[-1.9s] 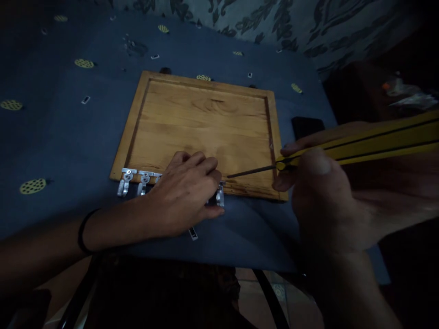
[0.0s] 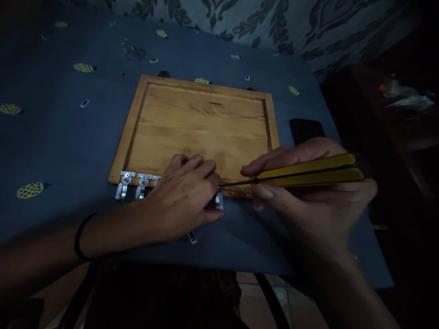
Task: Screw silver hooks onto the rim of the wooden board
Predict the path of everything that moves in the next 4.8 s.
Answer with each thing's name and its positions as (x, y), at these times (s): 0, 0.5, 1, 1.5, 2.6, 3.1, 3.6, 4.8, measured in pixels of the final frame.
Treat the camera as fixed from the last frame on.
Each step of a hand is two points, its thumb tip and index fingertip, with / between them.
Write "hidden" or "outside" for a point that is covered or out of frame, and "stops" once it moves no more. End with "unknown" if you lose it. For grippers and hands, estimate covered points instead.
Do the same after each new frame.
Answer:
yellow and black screwdriver: (296, 175) (328, 160) (305, 165) (299, 166) (298, 169) (312, 162) (301, 166) (321, 161)
right hand: (236, 185)/(265, 165) (280, 165)/(286, 157) (261, 168)/(272, 159) (256, 173)/(271, 159) (257, 172)/(274, 165) (285, 165)/(290, 156) (270, 170)/(280, 160) (309, 162)/(300, 146)

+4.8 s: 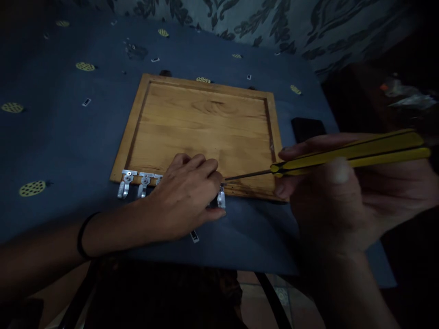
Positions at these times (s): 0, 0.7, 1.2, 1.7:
yellow and black screwdriver: (327, 158) (305, 164) (307, 174) hidden
right hand: (314, 159)/(305, 144) (288, 165)/(288, 151) (276, 178)/(288, 165) unknown

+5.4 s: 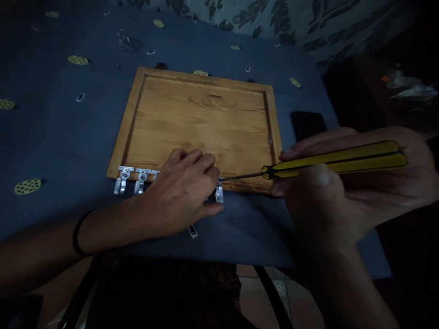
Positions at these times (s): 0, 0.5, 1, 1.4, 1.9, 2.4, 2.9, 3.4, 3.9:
yellow and black screwdriver: (314, 164) (322, 162) (330, 160) (302, 161) stops

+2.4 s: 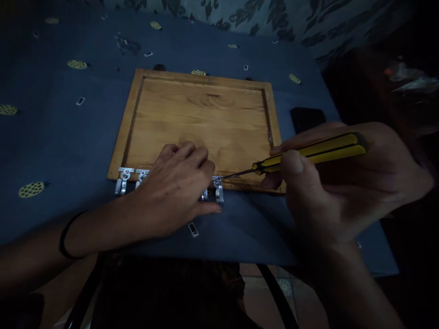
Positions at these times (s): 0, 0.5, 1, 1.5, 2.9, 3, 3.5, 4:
yellow and black screwdriver: (295, 156) (297, 156) (297, 157) (297, 156) (314, 156) (313, 157) (302, 163) (290, 152)
right hand: (262, 155)/(282, 157) (265, 153)/(285, 159) (261, 154)/(282, 159) (260, 155)/(281, 158) (284, 154)/(293, 158) (290, 151)/(290, 161) (262, 162)/(286, 171) (276, 151)/(282, 132)

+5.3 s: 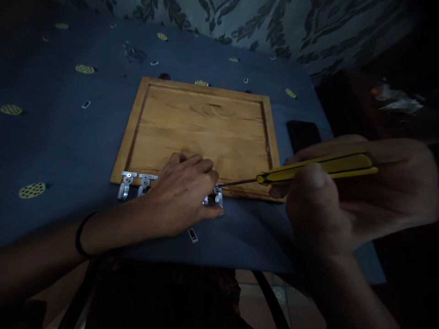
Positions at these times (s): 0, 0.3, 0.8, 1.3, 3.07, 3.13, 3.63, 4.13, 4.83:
yellow and black screwdriver: (300, 170) (295, 173) (288, 174) (327, 169) hidden (311, 183) (293, 182) (285, 176) (285, 172)
right hand: (294, 163)/(306, 181) (276, 166)/(295, 177) (264, 176)/(278, 158) (331, 160)/(310, 172) unknown

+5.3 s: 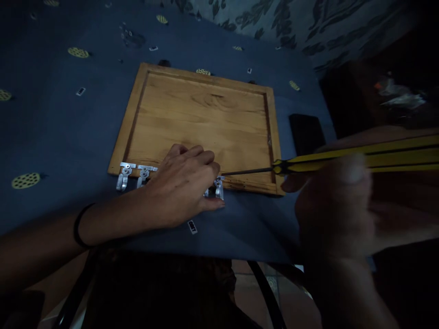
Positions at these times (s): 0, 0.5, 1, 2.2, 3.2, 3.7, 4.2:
yellow and black screwdriver: (335, 160) (306, 163) (300, 167) (334, 165) (298, 167) (294, 165) hidden
right hand: (315, 161)/(316, 175) (278, 158)/(289, 180) (264, 162)/(286, 157) (307, 156)/(310, 152) (262, 176)/(273, 158) (259, 165)/(275, 174) unknown

